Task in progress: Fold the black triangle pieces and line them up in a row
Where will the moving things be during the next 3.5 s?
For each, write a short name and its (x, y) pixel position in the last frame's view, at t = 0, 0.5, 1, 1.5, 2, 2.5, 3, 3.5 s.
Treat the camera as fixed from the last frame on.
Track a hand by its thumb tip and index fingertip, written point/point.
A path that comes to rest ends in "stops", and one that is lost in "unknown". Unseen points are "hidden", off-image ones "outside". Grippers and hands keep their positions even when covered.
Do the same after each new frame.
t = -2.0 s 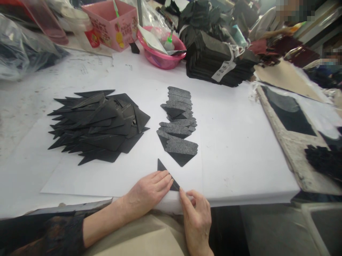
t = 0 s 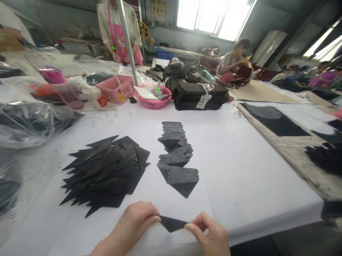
black triangle piece: (172, 223) (155, 215) (116, 158) hidden hidden hidden hidden hidden
black triangle piece: (184, 181) (184, 181) (182, 178) (180, 179) (182, 182) (187, 223) (178, 224) (177, 223)
left hand: (158, 215)/(157, 222) (140, 203)/(137, 217) (108, 183)/(104, 172) (169, 184)/(173, 176) (171, 187)/(172, 177) (169, 182)/(172, 178) (167, 184)/(168, 184) (168, 213)/(169, 215)
right hand: (186, 220)/(192, 230) (178, 215)/(180, 220) (182, 186)/(180, 179) (181, 184)/(180, 181) (184, 189)/(184, 189) (187, 218)/(184, 207) (180, 215)/(176, 212) (179, 214)/(176, 209)

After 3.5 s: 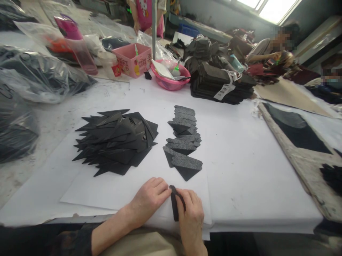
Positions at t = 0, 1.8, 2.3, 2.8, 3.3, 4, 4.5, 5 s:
black triangle piece: (176, 202) (203, 177) (203, 177) (203, 177) (176, 178) (168, 190) (167, 191) (166, 193)

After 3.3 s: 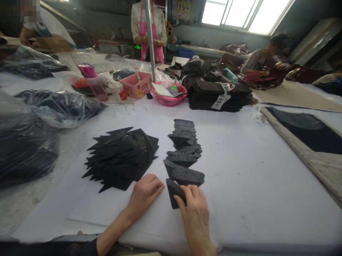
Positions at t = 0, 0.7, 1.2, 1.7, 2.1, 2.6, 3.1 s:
black triangle piece: (175, 193) (167, 205) (166, 207) (165, 209) (164, 208) (165, 209) (163, 206)
left hand: (164, 184)/(162, 190) (162, 194)/(162, 197) (162, 194)/(164, 191) (161, 195)/(165, 192) (161, 195)/(165, 193) (161, 195)/(165, 193) (159, 194)/(162, 191)
right hand: (178, 194)/(180, 188) (171, 198)/(170, 193) (172, 200)/(170, 195) (171, 200)/(168, 198) (171, 201)/(167, 197) (172, 201)/(167, 197) (168, 198)/(165, 194)

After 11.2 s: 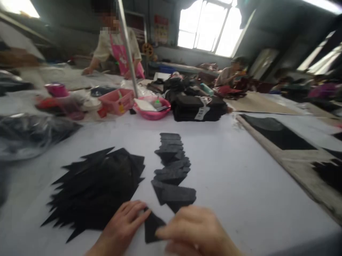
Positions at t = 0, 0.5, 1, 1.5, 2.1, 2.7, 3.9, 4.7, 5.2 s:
left hand: (134, 222)/(149, 216) (140, 221)/(149, 213) (141, 223)/(150, 213) (143, 223)/(151, 215) (145, 229)/(154, 218) (149, 231)/(158, 222) (158, 237)/(164, 229) (161, 240)/(167, 232) (161, 242)/(168, 233)
right hand: (168, 229)/(161, 220) (163, 224)/(158, 218) (164, 228)/(156, 221) (163, 229)/(156, 223) (169, 235)/(162, 231) (169, 236)/(161, 229) (176, 242)/(169, 237) (177, 243)/(171, 238) (177, 244)/(175, 240)

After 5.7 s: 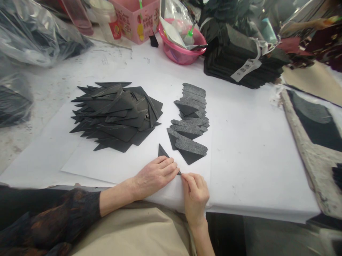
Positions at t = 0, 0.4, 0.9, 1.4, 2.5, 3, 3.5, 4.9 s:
black triangle piece: (166, 158) (166, 157) (166, 157) (166, 157) (166, 158) (167, 159) (167, 159) (171, 164)
right hand: (185, 178)/(182, 176) (185, 179)/(182, 176) (186, 179)/(182, 175) (186, 180)/(181, 174) (187, 182)/(181, 173) (191, 185)/(183, 176) (180, 177)/(176, 168) (181, 175)/(183, 173)

